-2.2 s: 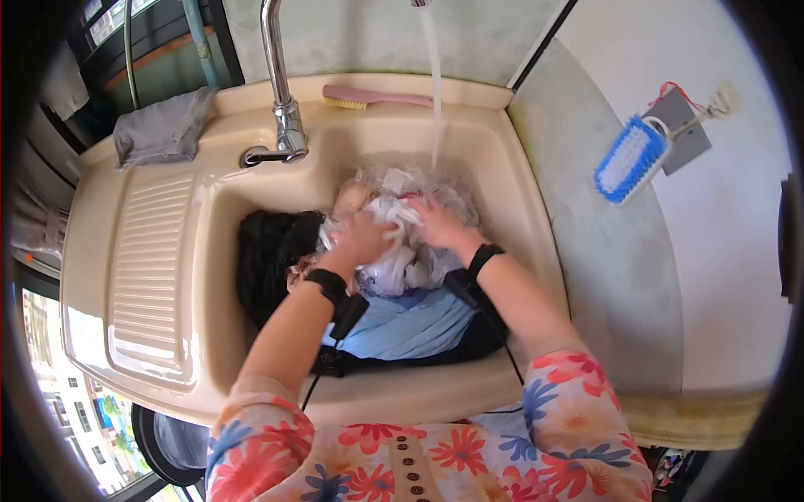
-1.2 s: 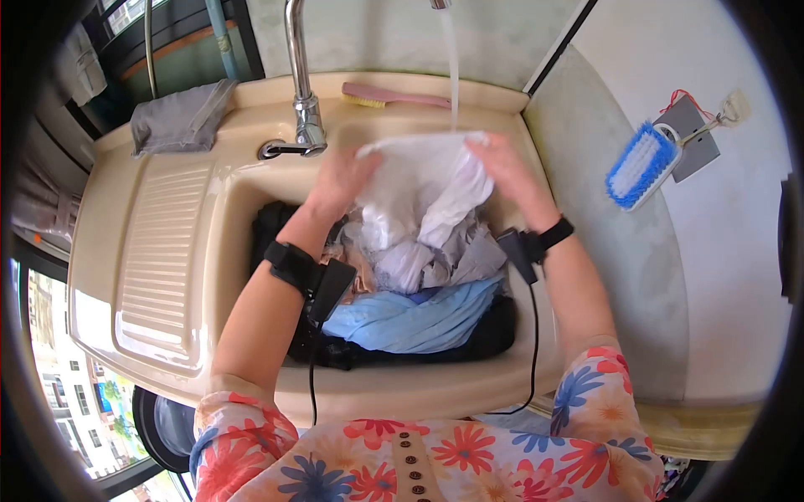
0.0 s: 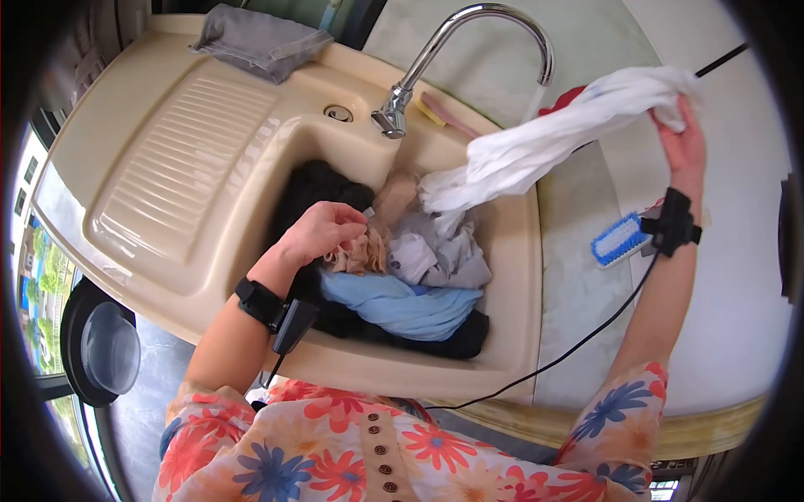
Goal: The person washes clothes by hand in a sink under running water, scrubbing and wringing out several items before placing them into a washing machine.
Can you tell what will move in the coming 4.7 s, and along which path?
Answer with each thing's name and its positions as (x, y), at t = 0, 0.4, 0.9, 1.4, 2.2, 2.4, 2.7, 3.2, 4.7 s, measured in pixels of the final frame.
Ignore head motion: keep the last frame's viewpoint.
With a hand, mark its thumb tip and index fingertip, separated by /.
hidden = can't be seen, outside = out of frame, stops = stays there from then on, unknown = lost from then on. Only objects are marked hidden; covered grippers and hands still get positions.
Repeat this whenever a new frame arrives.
white shirt with red trim: (546, 141) (430, 198) (429, 210) (554, 141) (428, 213) (436, 210) (504, 174) (429, 210) (448, 215)
left hand: (361, 231)/(363, 226) (362, 232)/(359, 227) (358, 233)/(358, 227) (370, 239)/(370, 234) (376, 238)/(376, 230) (404, 229)/(402, 219) (456, 224)/(447, 184) (412, 216)/(418, 206) (397, 143)/(390, 150)
right hand: (679, 99)/(668, 84) (440, 209)/(434, 195) (435, 228)/(431, 223) (672, 97)/(658, 78) (422, 229)/(427, 222) (444, 210)/(444, 212) (541, 156)/(528, 151) (443, 224)/(441, 203) (466, 213)/(465, 204)

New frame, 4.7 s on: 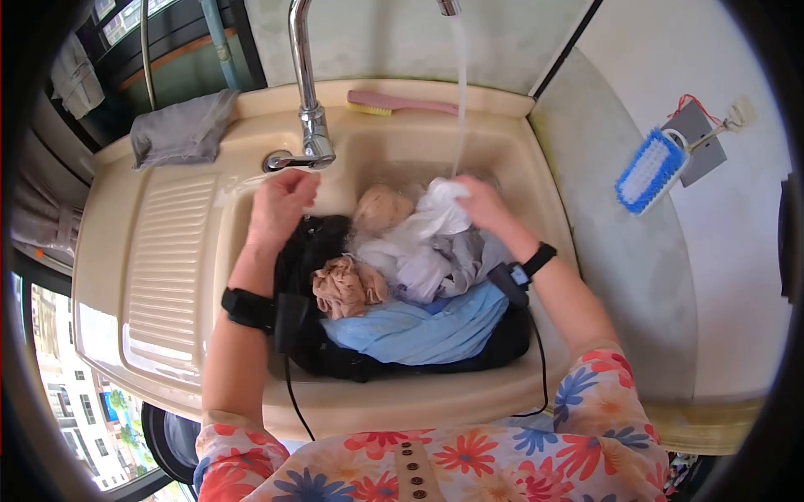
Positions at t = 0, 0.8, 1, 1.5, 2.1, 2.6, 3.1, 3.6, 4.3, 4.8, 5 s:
white shirt with red trim: (433, 213) (455, 165) (495, 88) (435, 186) (423, 92) (446, 119) (356, 234) (399, 231) (426, 272) (381, 242) (378, 222)
left hand: (317, 179)/(319, 187) (299, 214)/(304, 210) (293, 261)/(300, 254) (302, 292)/(306, 285) (382, 274)/(341, 199) (420, 216)/(408, 187) (343, 244)/(348, 194) (380, 304)/(383, 219) (388, 349)/(412, 321) (346, 271)/(321, 244) (320, 249)/(294, 229)
right hand: (453, 204)/(449, 192) (509, 85)/(499, 90) outside (459, 151)/(452, 149) outside outside (388, 282)/(393, 206) (402, 215)/(388, 203) (502, 191)/(455, 172) (422, 227)/(436, 187) (416, 236)/(434, 180)

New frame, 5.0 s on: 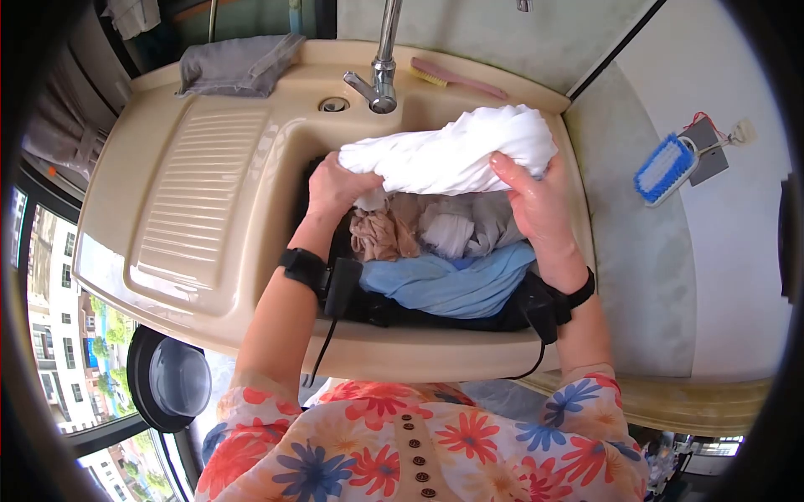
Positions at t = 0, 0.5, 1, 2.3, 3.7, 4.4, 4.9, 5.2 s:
white shirt with red trim: (446, 157) (411, 217) (404, 204) (148, 373) hidden hidden hidden hidden
pale lavender garment with dark print: (446, 232) hidden hidden hidden (439, 229) (506, 149) (460, 195) (453, 207)
left hand: (378, 180)/(351, 162) (397, 166)/(389, 159) (460, 271)/(466, 259) (152, 420)/(147, 383) (152, 357)/(153, 349) (390, 187)/(391, 163) (432, 202)/(432, 177) (419, 198)/(422, 193)
right hand: (492, 160)/(507, 125) (447, 203)/(441, 195) (414, 197)/(401, 182) (139, 307)/(147, 279) (455, 240)/(451, 211) (532, 123)/(522, 113) (485, 196)/(491, 179) (474, 209)/(482, 198)

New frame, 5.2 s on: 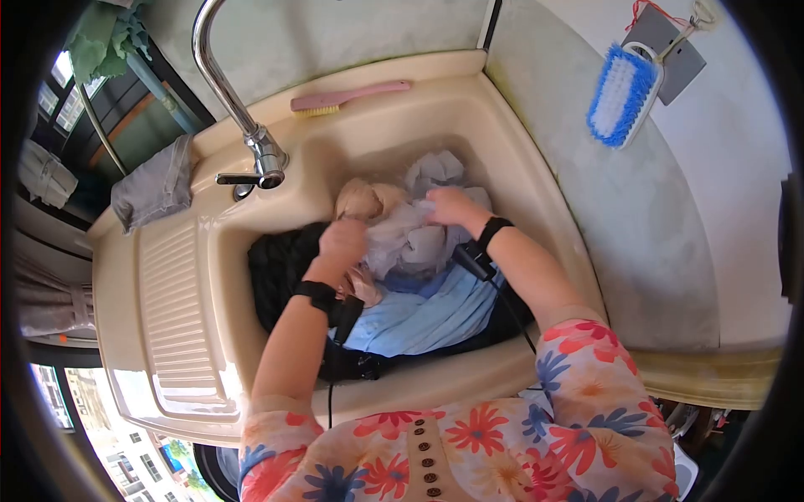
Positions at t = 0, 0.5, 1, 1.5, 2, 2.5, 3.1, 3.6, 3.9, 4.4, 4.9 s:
pale lavender garment with dark print: (400, 232) (389, 185) (405, 215) (401, 229) (387, 215) (394, 214) (406, 208) (411, 173) (409, 176) (408, 210) (405, 282)
left hand: (359, 240)/(364, 232) (287, 137)/(305, 112) (336, 233)/(352, 216) (378, 226)/(380, 221) (334, 221)/(334, 207) (368, 220)/(363, 217) (355, 220)/(352, 206) (369, 216)/(366, 213) (365, 232)/(365, 225) (376, 243)/(387, 239) (362, 237)/(391, 230)
right hand: (426, 221)/(431, 204) (425, 162)/(421, 163) (437, 181)/(437, 163) (417, 195)/(406, 186) (439, 181)/(435, 169) (428, 196)/(421, 187) (452, 197)/(449, 183) (424, 115)/(402, 97) (417, 146)/(397, 130) (414, 181)/(389, 180) (445, 299)/(427, 306)

